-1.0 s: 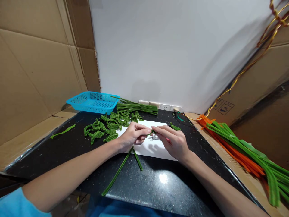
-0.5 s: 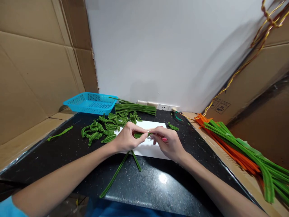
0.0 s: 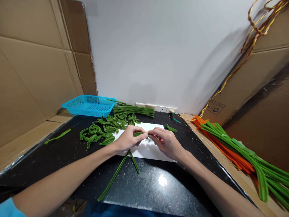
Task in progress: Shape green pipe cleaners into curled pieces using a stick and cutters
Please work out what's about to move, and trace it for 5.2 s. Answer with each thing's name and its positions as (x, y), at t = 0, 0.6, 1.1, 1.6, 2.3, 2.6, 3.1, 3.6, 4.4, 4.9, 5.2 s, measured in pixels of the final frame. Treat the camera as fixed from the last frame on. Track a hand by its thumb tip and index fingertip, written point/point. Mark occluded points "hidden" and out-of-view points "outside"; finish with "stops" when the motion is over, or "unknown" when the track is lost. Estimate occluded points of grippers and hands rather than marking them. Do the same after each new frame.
curled green pipe cleaner leaf: (140, 134) (140, 136) (141, 135) (143, 133) (146, 137) (140, 137) (141, 136) (141, 138) (141, 138) (143, 137) (143, 136)
left hand: (149, 135)/(148, 140) (148, 137)/(149, 139) (144, 141)/(144, 147) (149, 133)/(144, 138) (150, 137)/(146, 141) (151, 139)/(146, 143) (149, 137)/(150, 140) (148, 138)/(151, 140) (149, 137)/(151, 137) (146, 141)/(148, 143) (148, 137)/(149, 136)
right hand: (150, 136)/(147, 136) (148, 135)/(148, 141) (146, 137)/(152, 143) (153, 136)/(149, 137) (149, 136)/(150, 142) (148, 136)/(151, 142) (151, 133)/(154, 141) (151, 132)/(153, 141) (151, 131)/(156, 141) stops

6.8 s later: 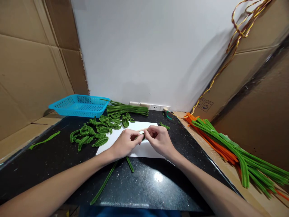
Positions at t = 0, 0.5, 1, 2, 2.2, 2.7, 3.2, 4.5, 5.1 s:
curled green pipe cleaner leaf: (143, 136) (145, 133) (145, 134) (144, 134) (143, 133) (145, 129) (145, 130) (142, 133) (136, 130)
left hand: (145, 136)/(135, 145) (146, 132)/(139, 143) (147, 134)/(139, 144) (146, 132)/(140, 143) (147, 135)/(141, 144) (146, 132)/(140, 142) (147, 132)/(142, 142) (140, 124)/(140, 133) (138, 122)/(136, 126)
right hand: (143, 131)/(150, 140) (146, 127)/(150, 133) (147, 129)/(147, 134) (143, 129)/(140, 132) (143, 128)/(140, 134) (143, 129)/(141, 130) (143, 129)/(140, 131) (148, 133)/(140, 127) (141, 135)/(138, 127)

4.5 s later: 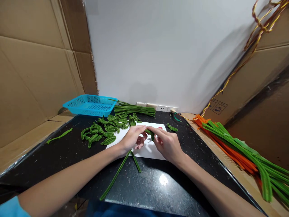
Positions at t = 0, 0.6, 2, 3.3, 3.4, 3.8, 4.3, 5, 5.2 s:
curled green pipe cleaner leaf: (150, 134) (144, 131) (146, 129) (146, 132) (146, 132) (145, 132) (144, 134) (142, 138) (142, 138)
left hand: (148, 125)/(148, 134) (146, 122)/(143, 126) (151, 129)/(151, 128) (149, 128)/(152, 129) (149, 128)/(152, 129) (149, 128)/(153, 132) (148, 129)/(152, 133) stops
right hand: (155, 135)/(147, 128) (149, 136)/(146, 127) (152, 133)/(150, 129) (147, 139)/(146, 139) (146, 139)/(146, 139) (148, 139)/(146, 138) (148, 140)/(145, 140) (147, 142)/(144, 142) (147, 143)/(145, 143)

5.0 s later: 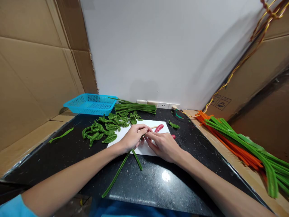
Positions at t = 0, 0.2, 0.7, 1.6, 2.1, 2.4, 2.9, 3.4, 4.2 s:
curled green pipe cleaner leaf: (144, 136) (144, 136) (137, 128) (132, 120) stops
left hand: (149, 128)/(153, 132) (149, 129)/(153, 132) (144, 128)/(147, 126) (133, 124)/(137, 118) (133, 125)/(138, 120) (135, 126)/(140, 121) (137, 127)/(143, 125) (142, 131)/(147, 132) (146, 137)/(150, 140)
right hand: (148, 140)/(145, 140) (148, 140)/(146, 141) (150, 137)/(149, 138) (154, 131)/(151, 127) (154, 132)/(149, 130) stops

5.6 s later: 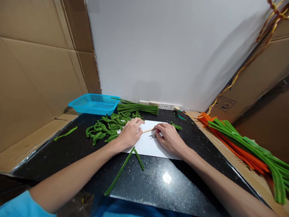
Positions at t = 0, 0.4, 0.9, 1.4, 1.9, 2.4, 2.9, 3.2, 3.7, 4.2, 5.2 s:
short green pipe cleaner: (139, 159) (139, 159) (139, 159) (139, 159) (139, 159) (139, 163) (151, 129) (153, 129) (152, 131) (152, 129) (150, 128)
left hand: (141, 128)/(146, 124) (136, 124)/(138, 121) (133, 121)/(134, 121) (131, 115)/(132, 116) (142, 122)/(142, 122) (143, 123)/(144, 124) (151, 124)/(158, 127) (153, 129)/(160, 129) (153, 127)/(160, 133) (153, 127)/(159, 130) (152, 126)/(154, 129)
right hand: (157, 132)/(153, 130) (157, 132)/(153, 130) (157, 132)/(153, 131) (156, 132)/(152, 130) (143, 158)/(142, 156) (142, 156)/(144, 161) (157, 133)/(152, 128) (156, 132)/(151, 128) (156, 132)/(155, 132) (154, 131)/(151, 130) (152, 131)/(150, 134)

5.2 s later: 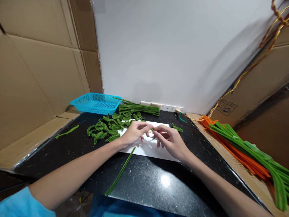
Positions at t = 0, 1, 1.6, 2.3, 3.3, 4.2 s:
left hand: (154, 127)/(155, 130) (155, 128)/(155, 131) (155, 127)/(154, 133) (157, 135)/(157, 133) (156, 130)/(157, 130) (156, 130)/(156, 134)

